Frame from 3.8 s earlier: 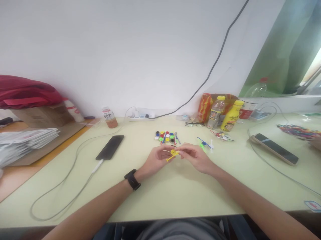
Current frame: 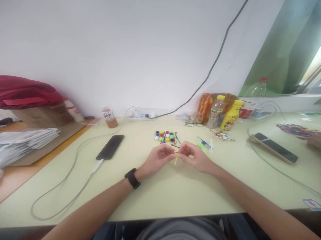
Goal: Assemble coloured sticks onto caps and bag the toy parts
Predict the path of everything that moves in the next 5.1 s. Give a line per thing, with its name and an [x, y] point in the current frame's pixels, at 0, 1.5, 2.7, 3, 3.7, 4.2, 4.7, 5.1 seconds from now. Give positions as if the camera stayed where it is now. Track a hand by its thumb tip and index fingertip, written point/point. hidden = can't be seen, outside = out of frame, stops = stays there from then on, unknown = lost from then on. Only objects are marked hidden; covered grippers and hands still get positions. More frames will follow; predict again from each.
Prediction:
yellow cap: [176, 154] [176, 152] [176, 154] [177, 153] [186, 147] [191, 144] hidden hidden
left hand: [176, 157]/[175, 154] [176, 157]/[175, 153] [176, 158]/[176, 155] [177, 158]/[176, 154] [174, 158]/[175, 158] [169, 152]/[171, 152] [155, 149]/[162, 149] [166, 154]/[170, 152]
right hand: [178, 155]/[180, 154] [178, 156]/[178, 152] [178, 155]/[177, 155] [179, 155]/[178, 156] [192, 144]/[193, 147] [192, 142]/[191, 142] [183, 153]/[179, 155] [183, 153]/[181, 157]

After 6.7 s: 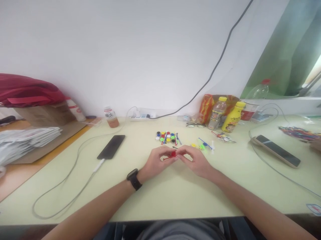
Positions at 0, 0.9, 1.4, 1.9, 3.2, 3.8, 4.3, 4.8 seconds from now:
left hand: [178, 159]/[180, 153] [174, 156]/[179, 155] [177, 159]/[178, 157] [176, 156]/[174, 153] [176, 157]/[173, 153] [178, 161]/[175, 157] [176, 156]/[172, 153] [177, 156]/[173, 154]
right hand: [179, 156]/[177, 156] [183, 157]/[183, 160] [182, 154]/[181, 157] [183, 152]/[177, 145] [180, 156]/[183, 154] [179, 157]/[182, 156] [183, 152]/[197, 166] [185, 147]/[185, 152]

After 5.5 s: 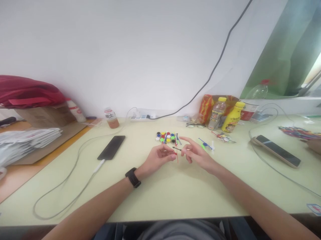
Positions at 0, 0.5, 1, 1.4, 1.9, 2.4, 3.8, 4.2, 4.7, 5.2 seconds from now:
red cap: [176, 153] [176, 154] [178, 158] [179, 156] [221, 129] hidden [220, 149] stops
red stick: [177, 153] [178, 156] [179, 161] [179, 156] [221, 129] [219, 146] [222, 149] stops
black stick: [180, 149] [180, 149] [180, 149] [180, 149] [180, 149] [180, 149] [176, 154] [175, 156] [175, 158] [177, 159]
left hand: [176, 157]/[173, 154] [176, 157]/[173, 154] [178, 162]/[175, 157] [179, 161]/[176, 156] [175, 157]/[174, 159] [169, 153]/[168, 154] [174, 157]/[178, 153] [171, 157]/[172, 158] [172, 161]/[175, 160] [175, 162]/[179, 161]
right hand: [184, 149]/[179, 141] [178, 158]/[181, 159] [178, 157]/[179, 162] [180, 155]/[184, 162] [222, 131]/[227, 136] [222, 150]/[223, 153] [182, 155]/[180, 158] [181, 159]/[181, 161] stops

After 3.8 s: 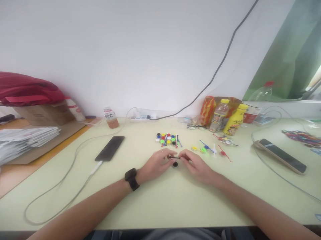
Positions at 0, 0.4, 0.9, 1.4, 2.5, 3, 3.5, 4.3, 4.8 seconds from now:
yellow cap: [195, 148] [195, 148] [195, 148] [195, 148] [195, 148] [195, 148] [195, 148] [193, 148] [184, 160]
yellow stick: [195, 149] [195, 149] [195, 149] [195, 149] [195, 149] [195, 149] [195, 149] [193, 149] [184, 161]
blue cap with stick: [206, 147] [206, 147] [206, 147] [206, 147] [206, 147] [206, 147] [206, 147] [194, 144] [183, 152]
white cap with stick: [215, 151] [215, 151] [215, 151] [215, 151] [215, 151] hidden hidden hidden [209, 154]
left hand: [175, 160]/[178, 156] [171, 160]/[172, 162] [172, 164]/[175, 164] [176, 166]/[180, 165] [171, 157]/[174, 151] [167, 153]/[165, 158] [168, 154]/[167, 159] [169, 153]/[168, 157] [174, 164]/[174, 164]
right hand: [183, 159]/[181, 161] [182, 163]/[182, 165] [184, 166]/[181, 169] [184, 164]/[181, 167] [193, 146]/[201, 161] [194, 149]/[199, 154] unknown

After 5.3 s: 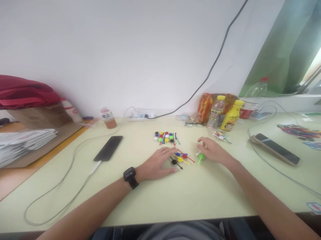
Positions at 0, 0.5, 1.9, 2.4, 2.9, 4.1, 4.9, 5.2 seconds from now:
yellow cap: [180, 159] [177, 165] [176, 162] [173, 164] stops
yellow stick: [182, 161] [180, 169] [177, 163] [172, 165] stops
red cap: [185, 156] [175, 164] [169, 161] stops
red stick: [187, 157] [175, 165] [170, 161] [167, 163] stops
black cap: [174, 162] [169, 164] hidden [165, 167] stops
black stick: [176, 163] [170, 164] hidden [164, 166] stops
blue cap with stick: [178, 154] [169, 157] [164, 161] stops
green cap with stick: [201, 157] [179, 163] stops
white cap with stick: [199, 153] [178, 157] [176, 158] [173, 159] stops
clear plastic bag: hidden hidden hidden [185, 119] [187, 119] [174, 140] [169, 130] [174, 132]
right hand: [198, 145]/[197, 145] [183, 164]/[177, 155] [184, 155]/[182, 153] [192, 123]/[190, 119] [193, 118]/[191, 112] [179, 129]/[184, 132] [175, 133]/[175, 132] [179, 135]/[181, 135]

